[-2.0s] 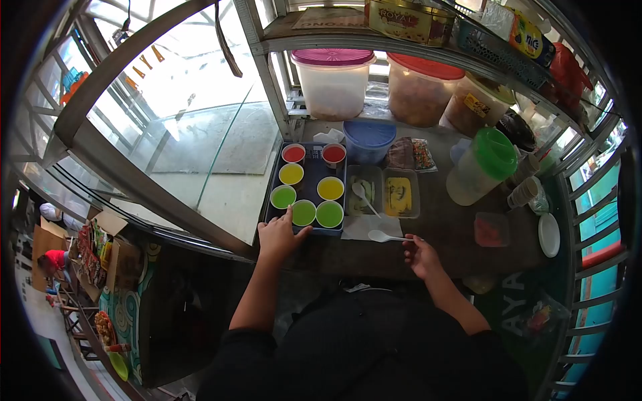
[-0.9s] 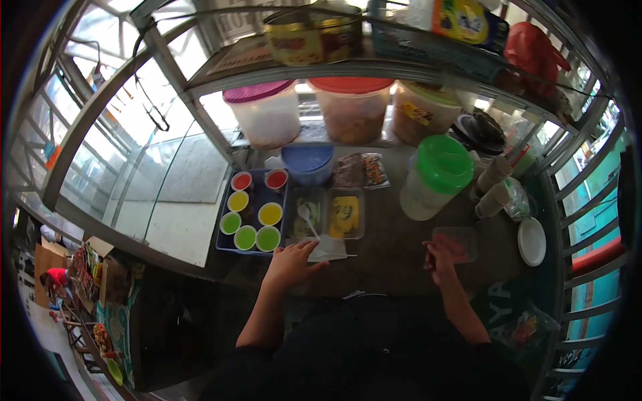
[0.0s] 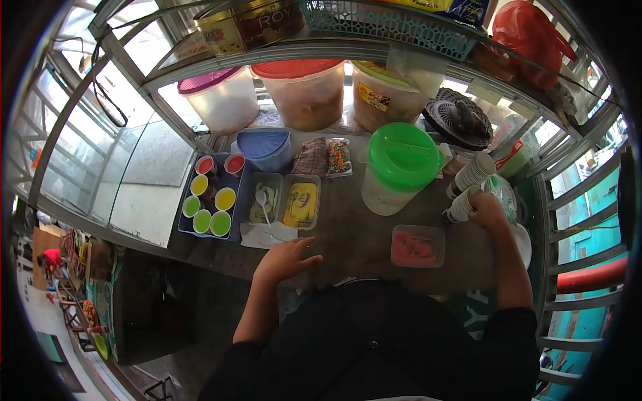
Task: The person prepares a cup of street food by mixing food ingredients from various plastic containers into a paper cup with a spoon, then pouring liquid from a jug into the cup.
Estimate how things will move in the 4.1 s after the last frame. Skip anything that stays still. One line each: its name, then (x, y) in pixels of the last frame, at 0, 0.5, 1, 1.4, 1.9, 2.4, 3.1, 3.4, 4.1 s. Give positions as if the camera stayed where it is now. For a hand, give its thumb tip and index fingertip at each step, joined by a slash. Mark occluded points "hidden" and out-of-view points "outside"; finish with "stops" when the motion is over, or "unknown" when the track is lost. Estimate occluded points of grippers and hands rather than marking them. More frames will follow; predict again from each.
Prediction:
white plastic spoon: (264, 206) (264, 206) (264, 206) (264, 206) (264, 206) (264, 206) (264, 206) (260, 201) (310, 186)
clear plastic container of pink powder: (417, 247) (417, 247) (417, 247) (392, 245) (336, 228) (338, 199) stops
printed paper cup: (468, 200) (490, 192) (484, 193) (459, 195) (432, 193) (380, 223) (231, 251) (202, 246) (183, 220)
left hand: (321, 260)/(311, 237) (382, 253)/(373, 250) (384, 247)/(377, 246) (367, 251)/(364, 250) (331, 252)/(332, 254) (336, 238)/(339, 242) (245, 261)/(228, 237) (213, 257)/(200, 232) (192, 235)/(183, 204)
right hand: (473, 213)/(474, 210) (489, 202)/(491, 199) (496, 207)/(496, 199) (479, 212)/(479, 201) (452, 208)/(451, 198) (398, 235)/(396, 227) (276, 225)/(272, 216) (263, 213)/(265, 203) (319, 194)/(321, 189)

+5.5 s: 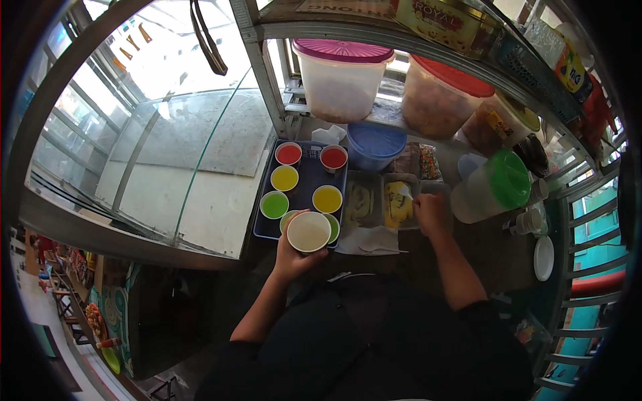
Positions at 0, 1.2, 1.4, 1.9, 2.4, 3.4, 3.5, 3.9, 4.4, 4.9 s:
white plastic spoon: (407, 194) (406, 219) (406, 222) (413, 222) (414, 217) (420, 213) (421, 213) (421, 215) (429, 256) (432, 259)
printed paper cup: (309, 233) (312, 232) (309, 230) (310, 230) (312, 235) (391, 245) (400, 251) (405, 260) (412, 263) (414, 266)
left hand: (327, 254)/(304, 212) (330, 252)/(307, 211) (327, 251)/(306, 211) (327, 250)/(305, 210) (330, 256)/(307, 214) (409, 255)/(380, 231) (418, 260)/(390, 237) (422, 269)/(395, 249) (418, 272)/(404, 254) (420, 273)/(406, 257)
right hand: (415, 204)/(415, 203) (426, 222)/(421, 221) (426, 225)/(422, 221) (433, 227)/(431, 223) (435, 223)/(434, 220) (441, 219)/(440, 217) (442, 219)/(442, 217) (443, 222)/(441, 219) (452, 254)/(450, 252) (454, 257)/(453, 254)

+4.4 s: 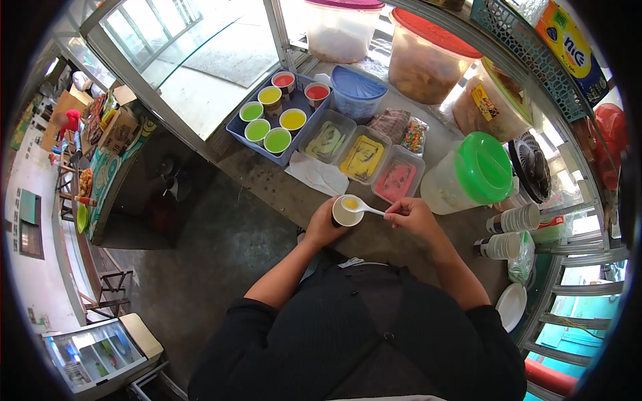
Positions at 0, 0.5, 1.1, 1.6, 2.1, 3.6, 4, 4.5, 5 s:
white plastic spoon: (363, 208) (364, 211) (366, 212) (371, 170) (377, 142) (382, 164) (384, 161) (382, 175) (361, 203)
printed paper cup: (347, 212) (348, 215) (351, 213) (331, 200) (349, 215) (351, 215) (349, 213) (344, 209) (341, 204)
left hand: (350, 225)/(342, 197) (352, 227)/(343, 201) (357, 229)/(342, 201) (347, 217)/(327, 194) (352, 229)/(341, 204) (355, 230)/(343, 205) (351, 229)/(339, 202) (349, 224)/(332, 199) (348, 218)/(328, 197)
right hand: (386, 216)/(387, 214) (387, 220)/(389, 218) (389, 221)/(390, 217) (394, 179)/(394, 180) (385, 150)/(388, 148) (397, 169)/(398, 170) (402, 169)/(402, 170) (399, 182)/(400, 183) (385, 209)/(387, 208)

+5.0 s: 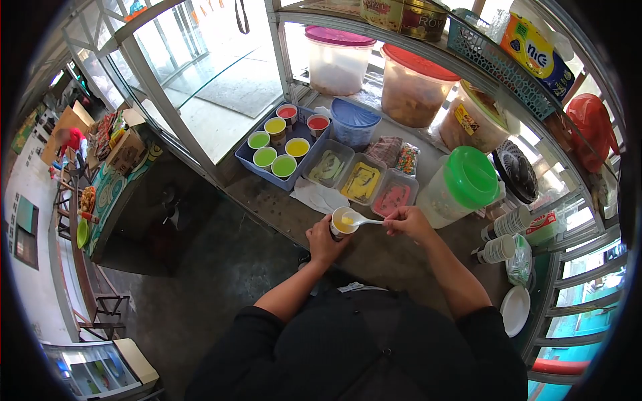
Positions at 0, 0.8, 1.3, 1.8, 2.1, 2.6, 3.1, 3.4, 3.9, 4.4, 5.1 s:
white plastic spoon: (362, 221) (337, 208) (342, 193) (368, 188) stops
printed paper cup: (344, 222) (309, 209) (278, 203) (293, 221) (317, 231) (379, 245) (384, 240) (380, 239) (382, 241) (385, 248) (368, 251)
plastic jug with green lid: (460, 186) (460, 186) (460, 186) (460, 186) (460, 186) (459, 187) (459, 186) (459, 187) (462, 207) (448, 217) (420, 234)
left hand: (351, 235)/(332, 216) (314, 220)/(300, 196) (285, 221)/(278, 198) (297, 239)/(291, 210) (320, 248)/(317, 218) (383, 260)/(372, 233) (391, 252)/(377, 226) (389, 251)/(375, 227) (390, 253)/(374, 228) (388, 263)/(380, 236) (376, 266)/(361, 241)
right hand: (385, 222)/(387, 221) (354, 209)/(358, 209) (353, 205)/(354, 207) (386, 207)/(388, 207) (490, 213)/(486, 210) (498, 180)/(486, 173) (497, 174)/(484, 169) (497, 177)/(487, 170) (497, 184)/(482, 178) (482, 195)/(465, 184) (444, 215)/(431, 200)

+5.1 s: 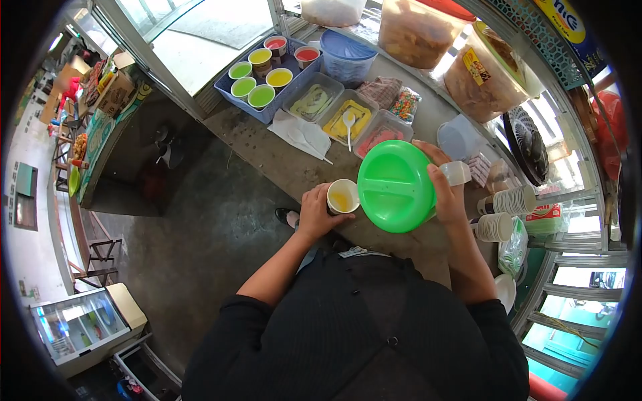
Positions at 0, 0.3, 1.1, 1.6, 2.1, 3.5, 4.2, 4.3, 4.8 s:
left hand: (350, 216)/(335, 185) (350, 222)/(330, 183) (350, 216)/(340, 180) (355, 218)/(347, 181) (350, 221)/(354, 182) (354, 216)/(340, 170) (353, 222)/(348, 177) (352, 222)/(346, 176) (353, 218)/(339, 174)
right hand: (431, 166)/(418, 145) (420, 168)/(410, 145) (406, 171)/(398, 149) (418, 164)/(408, 143) (429, 156)/(416, 139) (442, 153)/(428, 136) (433, 158)/(421, 142) (426, 160)/(415, 144) (425, 159)/(413, 142)

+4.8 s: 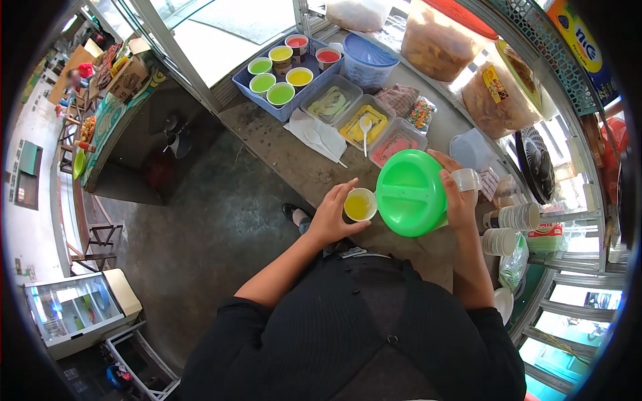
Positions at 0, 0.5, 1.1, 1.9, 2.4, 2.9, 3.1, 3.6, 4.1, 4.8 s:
printed paper cup: (359, 206) (361, 203) (366, 199) (364, 202) (363, 202) (365, 201) (364, 201) (368, 200) (361, 190) (352, 183)
plastic jug with green lid: (416, 193) (416, 197) (423, 194) (420, 195) (420, 196) (422, 194) (425, 195) (444, 196) (481, 188) (473, 182)
left hand: (366, 224)/(356, 179) (357, 219)/(359, 189) (358, 216)/(360, 187) (362, 219)/(359, 187) (362, 219)/(361, 190) (359, 218)/(360, 189) (363, 219)/(360, 190) (370, 217)/(361, 189) (366, 207)/(358, 179) (360, 199)/(349, 170)
right hand: (443, 172)/(432, 154) (437, 176)/(429, 159) (449, 173)/(439, 156) (444, 173)/(435, 156) (441, 175)/(433, 156) (448, 173)/(438, 156) (454, 174)/(442, 158) (485, 178)/(467, 160) (528, 186)/(514, 166) (522, 186)/(506, 174)

